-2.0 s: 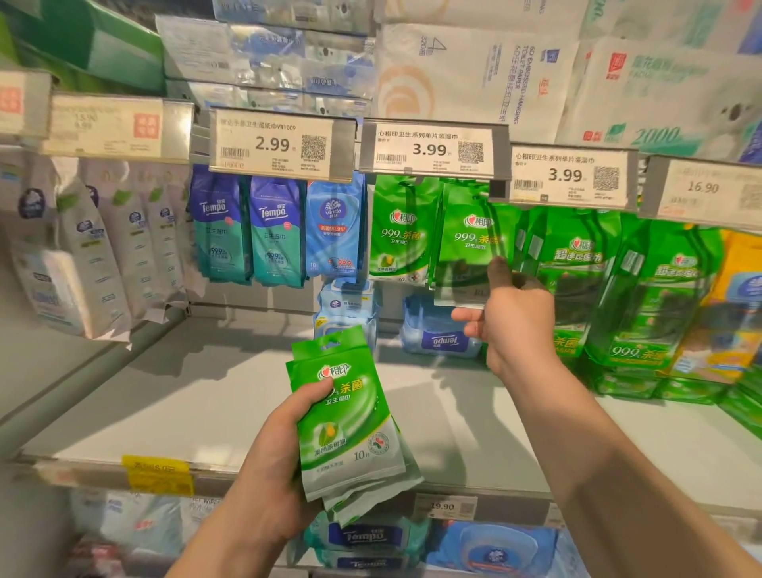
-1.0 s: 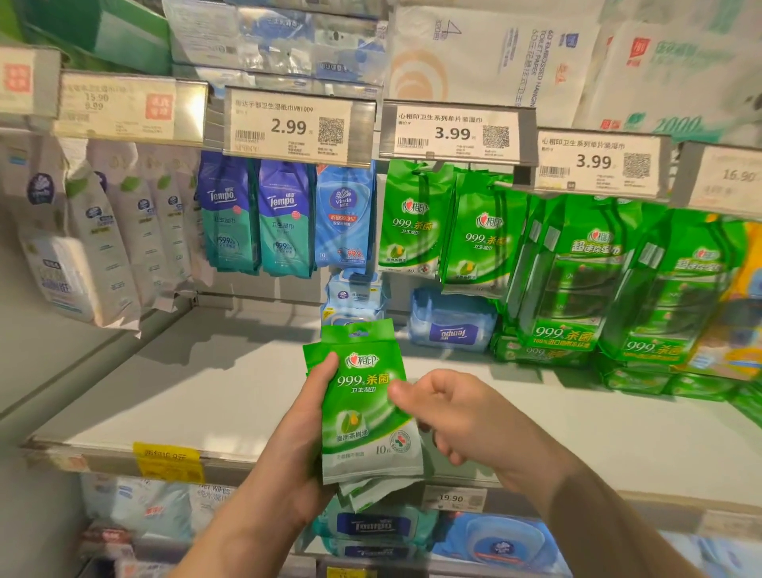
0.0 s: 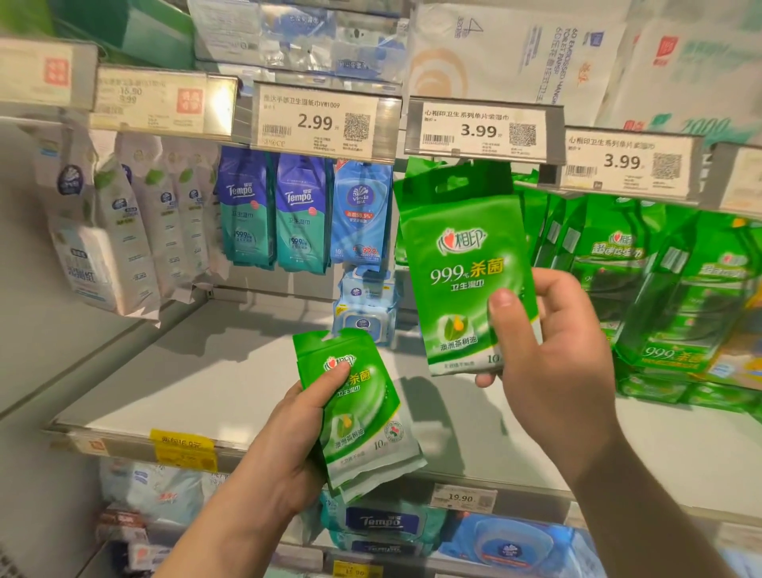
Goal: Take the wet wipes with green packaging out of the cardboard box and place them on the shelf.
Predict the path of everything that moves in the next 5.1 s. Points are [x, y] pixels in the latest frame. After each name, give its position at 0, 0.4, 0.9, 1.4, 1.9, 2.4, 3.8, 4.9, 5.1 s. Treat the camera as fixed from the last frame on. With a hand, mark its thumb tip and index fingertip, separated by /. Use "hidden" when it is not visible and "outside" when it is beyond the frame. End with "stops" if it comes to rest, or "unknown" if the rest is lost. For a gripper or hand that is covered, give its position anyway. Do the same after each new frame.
green wet wipes pack: [467, 269] [476, 249] [456, 253] [446, 235] [436, 223] stops
green wet wipes pack: [360, 408] [349, 408] [334, 408] [325, 412] [319, 411] [342, 403] [469, 364] [578, 278] [564, 271]
left hand: [354, 369]/[368, 376] [347, 368]/[356, 376] [338, 371]/[349, 380] [332, 371]/[346, 381] [317, 385]/[334, 381] [340, 376]/[355, 381] [398, 385]/[387, 366] [394, 393]/[383, 374] [389, 395]/[379, 374]
right hand: [498, 290]/[500, 283] [501, 253]/[499, 255] [473, 288]/[471, 296] [463, 268]/[468, 279] [457, 261]/[454, 279] [448, 327]/[446, 336] [489, 380]/[482, 379] [568, 320]/[566, 315] [544, 330]/[541, 351]

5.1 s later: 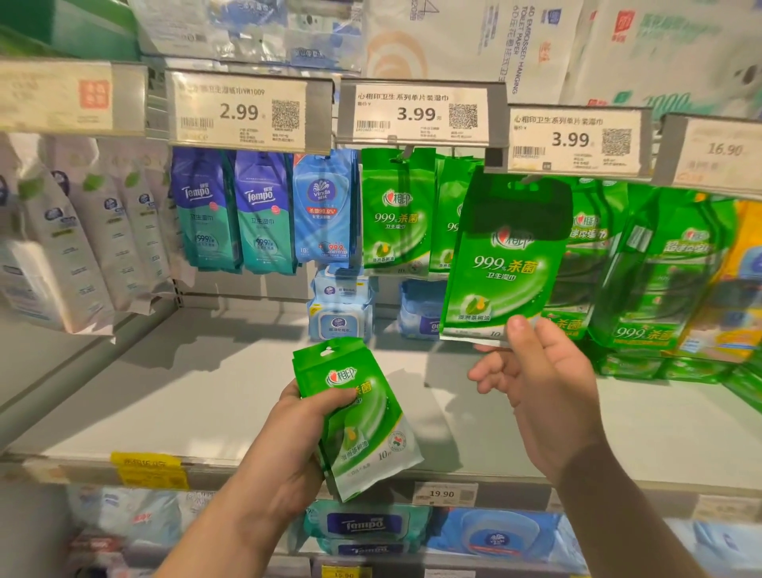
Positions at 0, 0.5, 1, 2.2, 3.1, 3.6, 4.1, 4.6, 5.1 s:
green wet wipes pack: [505, 260] [479, 230] [470, 221] stops
green wet wipes pack: [358, 416] [351, 416] [354, 405] [406, 342] [414, 243] [404, 229] [399, 222] stops
green wet wipes pack: hidden hidden hidden [334, 406] [317, 404] [310, 408] [294, 412] [308, 408] [385, 363]
left hand: [359, 396]/[350, 375] [344, 401]/[340, 375] [344, 391]/[338, 373] [333, 378]/[321, 363] [318, 379]/[309, 366] [311, 385]/[300, 368] [294, 393]/[282, 374] [307, 394]/[295, 367] [384, 360]/[374, 321]
right hand: [511, 319]/[509, 341] [502, 272]/[492, 281] [495, 298]/[487, 305] [431, 358]/[424, 358] [432, 279]/[421, 280] [431, 285]/[415, 300] [428, 271]/[414, 284] [428, 296]/[422, 302] [427, 393]/[424, 417]

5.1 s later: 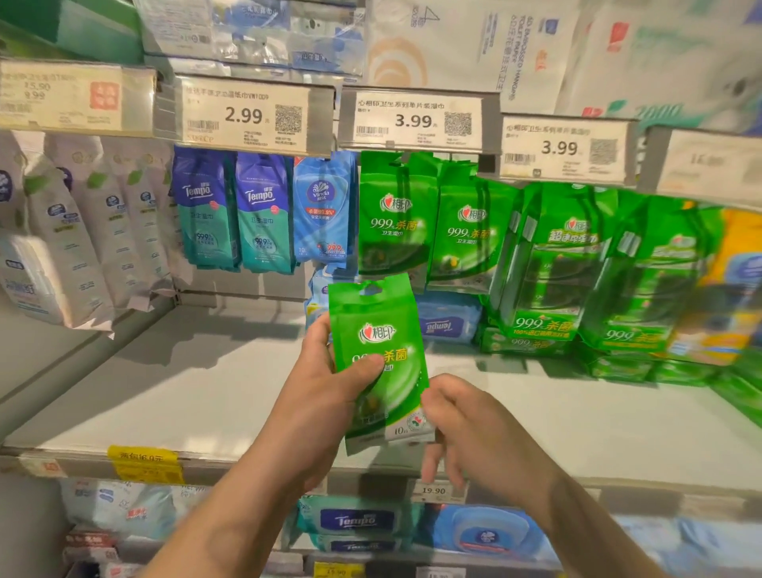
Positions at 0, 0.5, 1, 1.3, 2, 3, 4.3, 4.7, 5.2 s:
green wet wipes pack: [381, 361] [477, 304] [519, 270] [511, 271] [486, 244] [478, 239] hidden hidden hidden
left hand: [379, 358]/[371, 320] [454, 374]/[468, 365] [485, 338]/[503, 323] [475, 344]/[480, 321] [457, 296]/[472, 310] [357, 430]/[334, 394] unknown
right hand: [421, 391]/[418, 415] [501, 366]/[484, 380] [540, 332]/[514, 347] [529, 339]/[516, 360] [508, 286]/[489, 305] [390, 407]/[374, 387] unknown

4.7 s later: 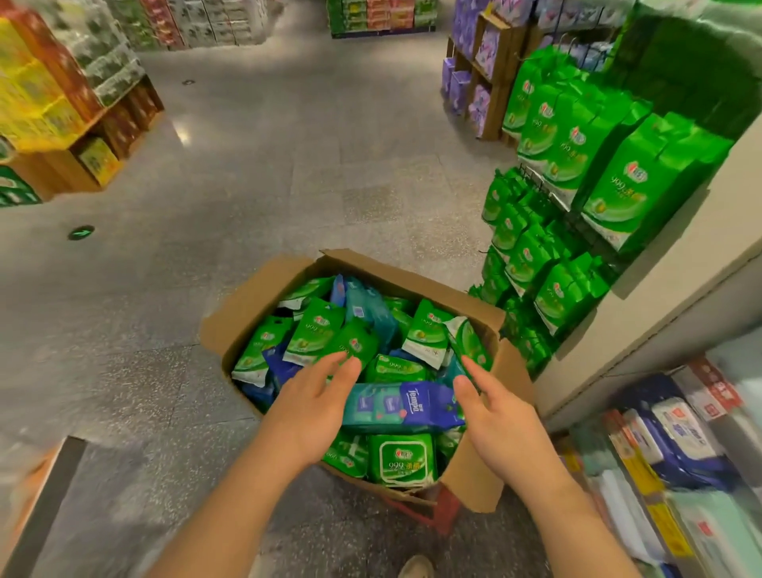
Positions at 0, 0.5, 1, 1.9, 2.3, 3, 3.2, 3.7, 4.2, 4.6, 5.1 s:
teal and blue Tempo pack: [399, 405] [399, 405] [400, 401] [385, 402] [376, 394] [347, 392] stops
green wet wipes pack: [314, 333] [314, 333] [314, 333] [314, 333] [318, 325] [213, 341] [208, 339] [168, 349] [147, 366] [162, 349] [178, 342]
green wet wipes pack: [351, 343] [351, 343] [351, 343] [351, 343] [351, 343] [321, 336] [290, 324] [196, 346] [180, 367] [196, 352] [210, 345]
green wet wipes pack: [262, 350] [262, 350] [262, 350] [262, 350] [262, 350] [262, 350] [262, 350] [260, 350] [258, 350] [247, 315] [234, 284]
left hand: [353, 356]/[346, 346] [372, 351]/[379, 349] [374, 408]/[371, 408] [342, 349]/[332, 321] [324, 349]/[320, 332] [187, 330]/[222, 323] [181, 314]/[222, 314] [162, 324]/[214, 327] [146, 350]/[198, 350] [163, 334]/[208, 338] [178, 322]/[221, 327]
right hand: [461, 375]/[464, 348] [446, 385]/[455, 378] [421, 399]/[439, 423] [401, 392]/[433, 403] [368, 373]/[376, 371] [293, 332]/[326, 325] [259, 319]/[288, 304] [210, 314]/[219, 315] [258, 333]/[302, 324] [254, 311]/[265, 307] [250, 266]/[246, 265]

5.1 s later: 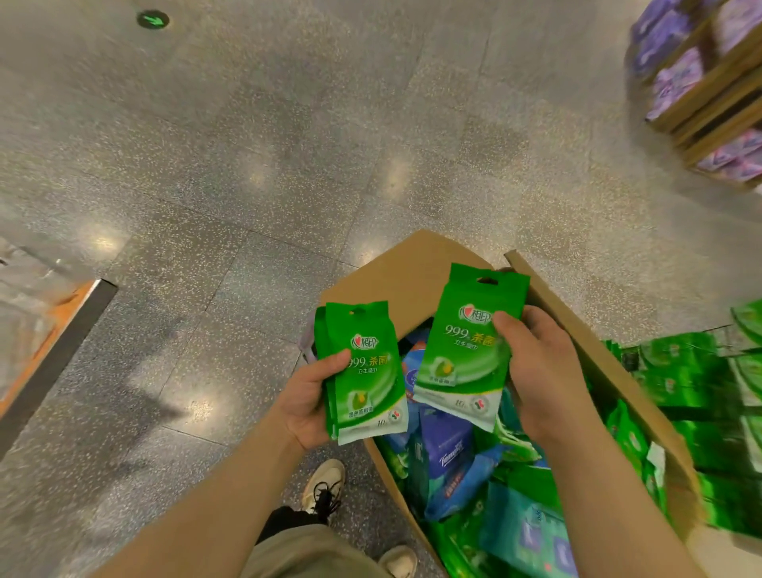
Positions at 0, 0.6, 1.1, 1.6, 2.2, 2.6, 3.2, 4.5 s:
green wet wipes pack: [366, 372] [345, 380] hidden hidden hidden hidden hidden hidden
green wet wipes pack: [470, 346] [392, 373] [368, 388] [410, 397] hidden hidden hidden hidden
green wet wipes pack: [475, 311] [475, 311] [476, 308] [482, 381] [450, 390] [388, 376] [411, 392] hidden
green wet wipes pack: [478, 348] [478, 348] [478, 348] [478, 348] [478, 348] [469, 335] [511, 339] hidden
left hand: [366, 363]/[382, 345] [371, 366]/[401, 353] [346, 370]/[376, 362] [404, 375]/[436, 369] [419, 354]/[436, 358] [392, 346]/[405, 356] [409, 366]/[424, 374] unknown
right hand: [491, 314]/[485, 309] [435, 311]/[437, 313] [464, 311]/[472, 313] [496, 381]/[482, 372] [449, 392]/[449, 371] [477, 340]/[473, 354] [516, 370]/[511, 362] unknown

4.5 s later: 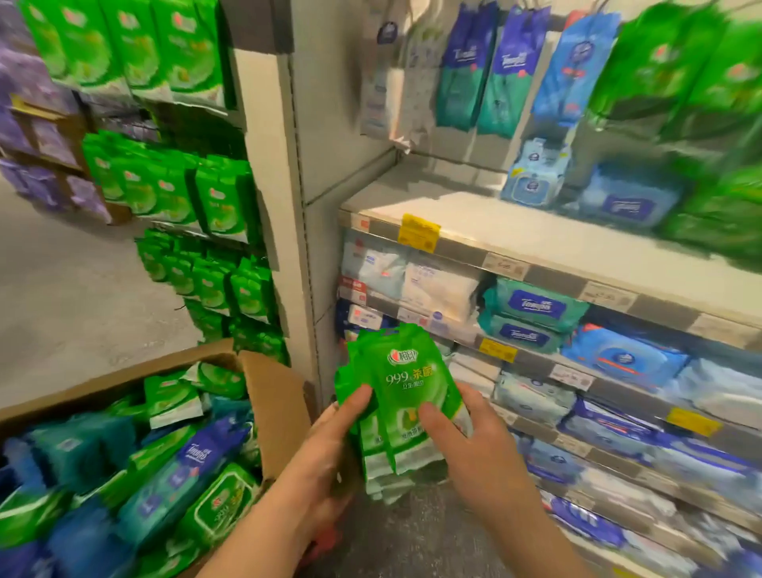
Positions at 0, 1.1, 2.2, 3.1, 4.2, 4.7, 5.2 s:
green wet wipes pack: hidden [557, 223] hidden [563, 179] [635, 197] [753, 133] outside
green wet wipes pack: [411, 397] [660, 211] [701, 86] [662, 80] [667, 74] stops
left hand: [380, 389]/[393, 394] [544, 224]/[558, 236] unknown
right hand: [424, 401]/[429, 391] [683, 215]/[664, 229] [718, 96]/[717, 90] [663, 106]/[656, 138] [636, 189]/[621, 217] outside/[752, 141] outside

